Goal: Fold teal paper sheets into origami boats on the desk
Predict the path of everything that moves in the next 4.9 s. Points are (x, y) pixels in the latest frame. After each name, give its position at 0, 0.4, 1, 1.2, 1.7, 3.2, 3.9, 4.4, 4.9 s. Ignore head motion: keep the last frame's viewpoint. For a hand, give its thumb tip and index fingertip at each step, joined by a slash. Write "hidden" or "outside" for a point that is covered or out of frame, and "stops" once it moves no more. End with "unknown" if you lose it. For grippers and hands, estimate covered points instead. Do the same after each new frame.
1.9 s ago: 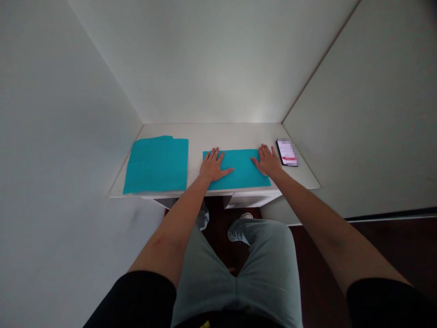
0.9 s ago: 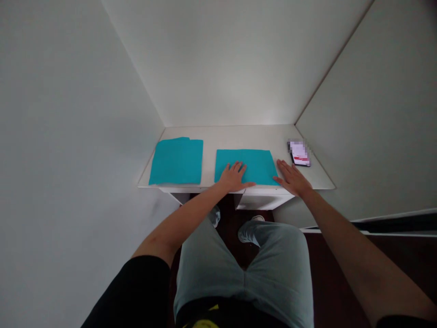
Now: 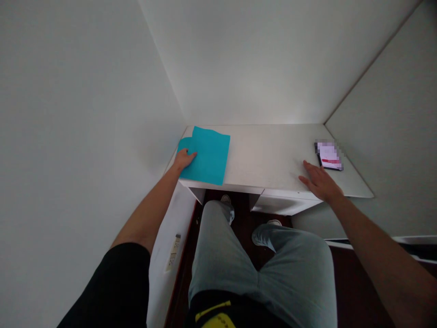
teal paper sheet: (208, 156) (209, 167) (211, 164) (219, 161) (261, 174) (259, 163) (258, 164) (262, 168) (260, 165)
left hand: (197, 153)/(191, 151) (216, 171)/(212, 159) (197, 182)/(206, 173) (215, 177)/(223, 168) (260, 199)/(268, 182) (253, 171)/(256, 157) (255, 167)/(247, 154) (253, 166)/(255, 161) (259, 172)/(258, 165)
right hand: (300, 177)/(303, 160) (301, 178)/(303, 161) (301, 179)/(303, 163) (300, 178)/(304, 162) (298, 180)/(302, 162) (249, 161)/(249, 149) (268, 164)/(267, 152) (268, 195)/(267, 176) (268, 171)/(270, 170)

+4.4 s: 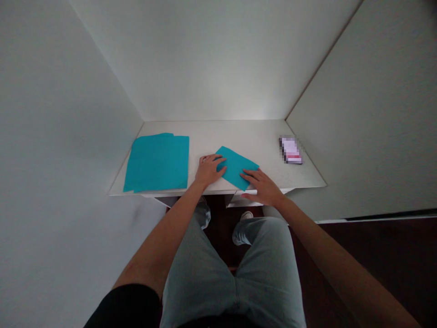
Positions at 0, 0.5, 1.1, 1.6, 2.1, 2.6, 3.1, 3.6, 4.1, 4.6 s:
left hand: (224, 166)/(225, 160) (231, 172)/(229, 165) (230, 174)/(230, 163) (232, 177)/(231, 165) (225, 179)/(231, 164) (235, 169)/(233, 161) (236, 174)/(237, 166) (222, 169)/(231, 171) (226, 176)/(233, 174) (228, 173)/(231, 171)
right hand: (241, 195)/(238, 175) (239, 170)/(241, 168) (235, 189)/(235, 171) (241, 175)/(240, 163) (245, 168)/(244, 156) (245, 169)/(244, 157) (244, 169)/(243, 165) (248, 167)/(242, 160) (245, 170)/(248, 155) (238, 178)/(237, 175)

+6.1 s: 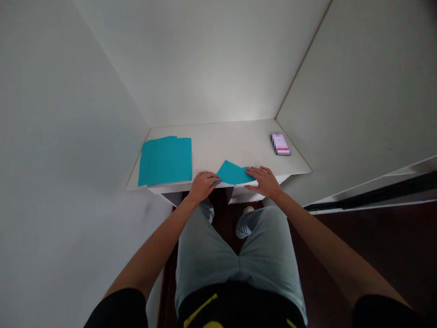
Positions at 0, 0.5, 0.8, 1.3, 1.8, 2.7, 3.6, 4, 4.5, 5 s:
teal paper sheet: (233, 174) (229, 165) (229, 172) (228, 166) (225, 164) (225, 164) (225, 171) (224, 172) (224, 167) (228, 168)
left hand: (218, 182)/(220, 181) (215, 163)/(213, 163) (210, 169)/(217, 167) (211, 174)/(218, 169) (210, 170)/(212, 161) (215, 173)/(215, 170) (213, 169)/(214, 167) (218, 172)/(216, 163) (217, 171)/(213, 160) (212, 166)/(213, 167)
right hand: (245, 184)/(244, 173) (246, 160)/(249, 163) (248, 165)/(243, 165) (220, 180)/(213, 172) (217, 183)/(220, 175) (220, 173)/(220, 170) (228, 192)/(221, 174) (240, 182)/(236, 179) (240, 173)/(239, 174) (244, 165)/(242, 159)

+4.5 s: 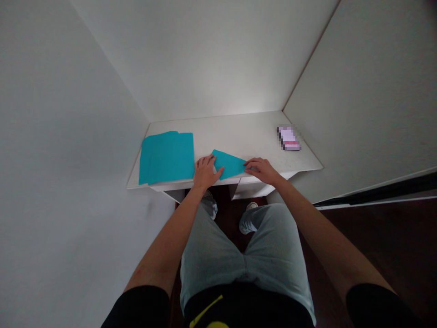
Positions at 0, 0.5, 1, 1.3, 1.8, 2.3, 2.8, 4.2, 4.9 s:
teal paper sheet: (228, 164) (232, 165) (235, 169) (235, 171) (234, 169) (235, 165) (234, 165) (236, 170) (232, 162)
left hand: (221, 167)/(217, 157) (215, 163)/(216, 163) (219, 170)/(216, 160) (221, 172)/(218, 161) (220, 171)/(217, 164) (219, 170)/(217, 163) (219, 170)/(218, 163) (222, 179)/(224, 168) (217, 166)/(215, 165)
right hand: (245, 170)/(244, 171) (249, 161)/(247, 155) (250, 164)/(247, 160) (249, 165)/(242, 159) (246, 158)/(246, 156) (253, 161)/(251, 156) (249, 158)/(248, 144) (243, 183)/(246, 162) (249, 163)/(250, 163)

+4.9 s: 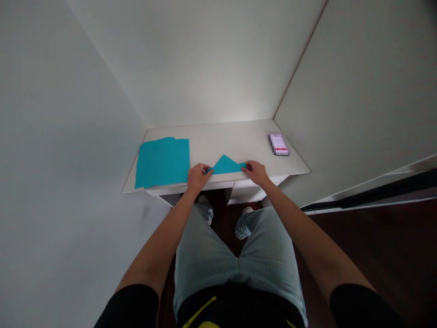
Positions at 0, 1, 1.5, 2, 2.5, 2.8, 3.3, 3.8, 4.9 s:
teal paper sheet: (226, 166) (226, 165) (226, 167) (226, 166) (224, 164) (224, 163) (225, 163) (224, 149) (242, 162)
left hand: (212, 170)/(210, 169) (220, 177)/(220, 177) (224, 178)/(224, 162) (225, 179)/(223, 162) (220, 174)/(218, 164) (219, 173)/(218, 166) (214, 170)/(218, 167) (215, 163)/(217, 162) (230, 159)/(235, 157)
right hand: (243, 167)/(244, 167) (232, 166)/(237, 158) (232, 166)/(231, 158) (233, 166)/(234, 157) (236, 167)/(237, 159) (237, 166)/(237, 159) (239, 162)/(239, 157) (237, 162)/(240, 156) (243, 161)/(240, 159)

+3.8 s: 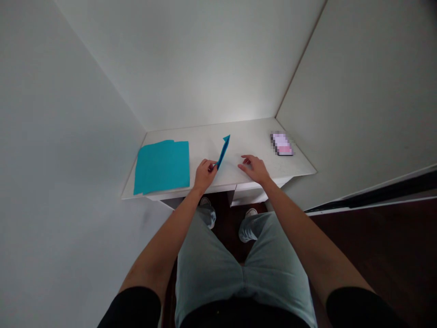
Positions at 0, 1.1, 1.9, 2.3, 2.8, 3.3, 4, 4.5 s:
teal paper sheet: (224, 151) (243, 164) (240, 164) (239, 162) (233, 167) (233, 169) stops
left hand: (215, 167)/(217, 165) (230, 162)/(235, 159) (229, 162)/(233, 154) (226, 162)/(230, 157) (219, 168)/(224, 164) (227, 173)/(231, 170) (222, 170)/(230, 164) (230, 189)/(232, 169)
right hand: (238, 164)/(240, 158) (244, 163)/(241, 161) (250, 162)/(245, 156) (249, 161)/(248, 158) (246, 167)/(241, 165) (241, 169)/(241, 167) (236, 172)/(232, 168) (239, 169)/(235, 165)

